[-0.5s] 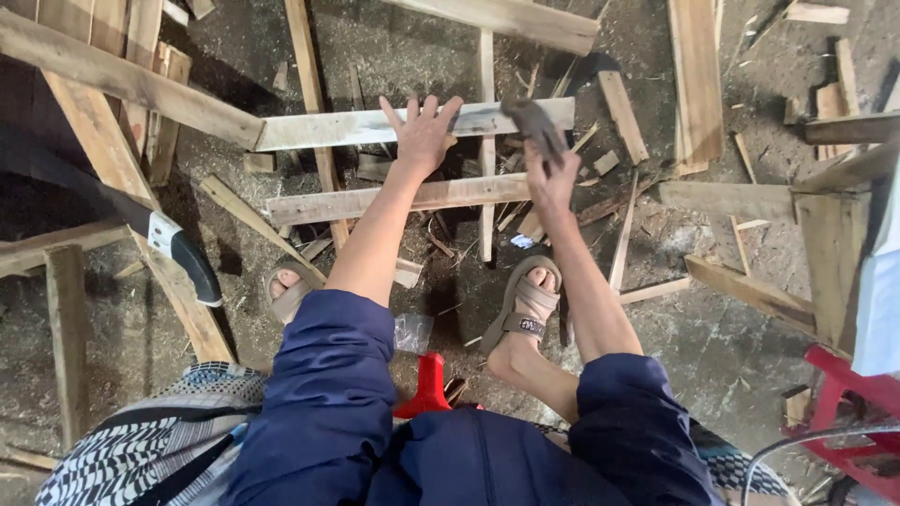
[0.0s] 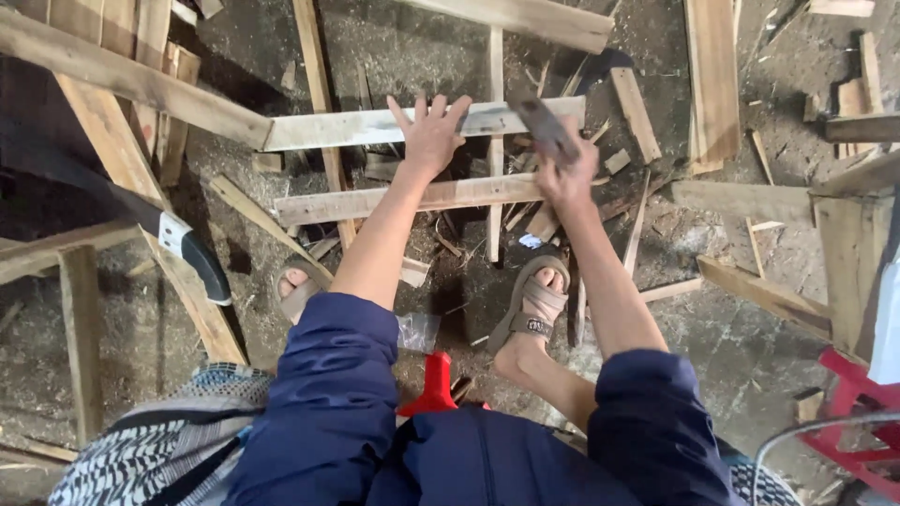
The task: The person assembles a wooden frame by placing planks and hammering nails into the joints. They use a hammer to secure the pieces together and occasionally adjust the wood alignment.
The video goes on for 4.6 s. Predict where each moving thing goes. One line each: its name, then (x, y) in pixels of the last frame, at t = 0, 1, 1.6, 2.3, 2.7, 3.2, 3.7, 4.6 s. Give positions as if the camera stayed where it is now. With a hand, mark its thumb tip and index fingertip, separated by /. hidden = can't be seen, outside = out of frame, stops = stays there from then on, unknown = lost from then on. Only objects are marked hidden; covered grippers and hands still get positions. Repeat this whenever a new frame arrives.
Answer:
dark metal hammer: (548, 132) (539, 117) (550, 135) (552, 116) (560, 119) (627, 214) (605, 238) (605, 238)
left hand: (439, 132)/(470, 97) (453, 137)/(471, 98) (455, 134)/(469, 100) (456, 138)/(468, 101) (453, 153)/(459, 99) (376, 232)/(342, 198) (373, 243)/(351, 231) (354, 249)/(345, 237)
right hand: (542, 130)/(541, 122) (526, 119)/(538, 104) (552, 140)/(542, 131) (539, 131)/(534, 131) (559, 128)/(570, 111) (619, 230)/(644, 223) (491, 230)/(520, 223) (491, 236)/(500, 226)

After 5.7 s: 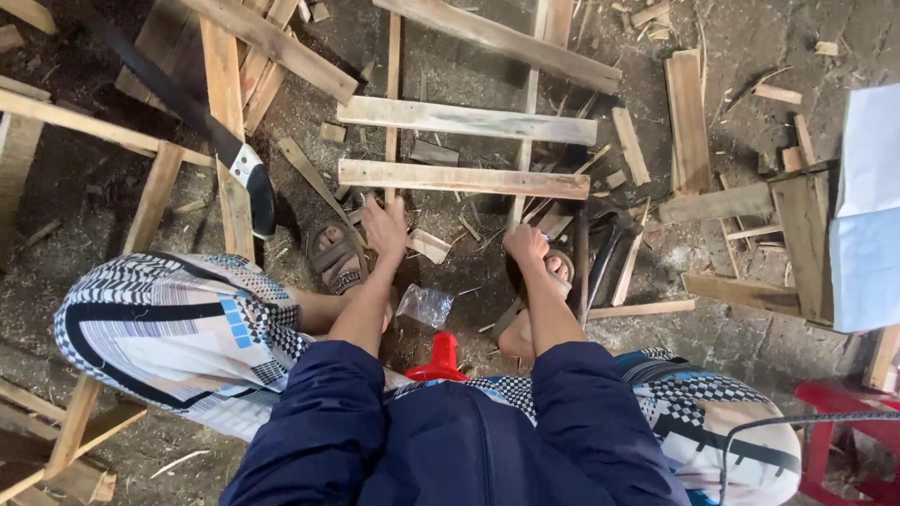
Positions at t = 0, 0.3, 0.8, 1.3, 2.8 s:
long grey-brown wooden plank: (253, 31) (253, 31) (253, 31) (234, 33) (298, 95)
left hand: (397, 202)/(373, 199) (344, 184)/(326, 177) (382, 105)/(375, 73) (346, 106)/(319, 101) (389, 189)/(361, 175)
right hand: (509, 235)/(519, 237) (508, 234)/(519, 236) (512, 241)/(521, 239) (507, 237)/(519, 242) (549, 203)/(561, 213)

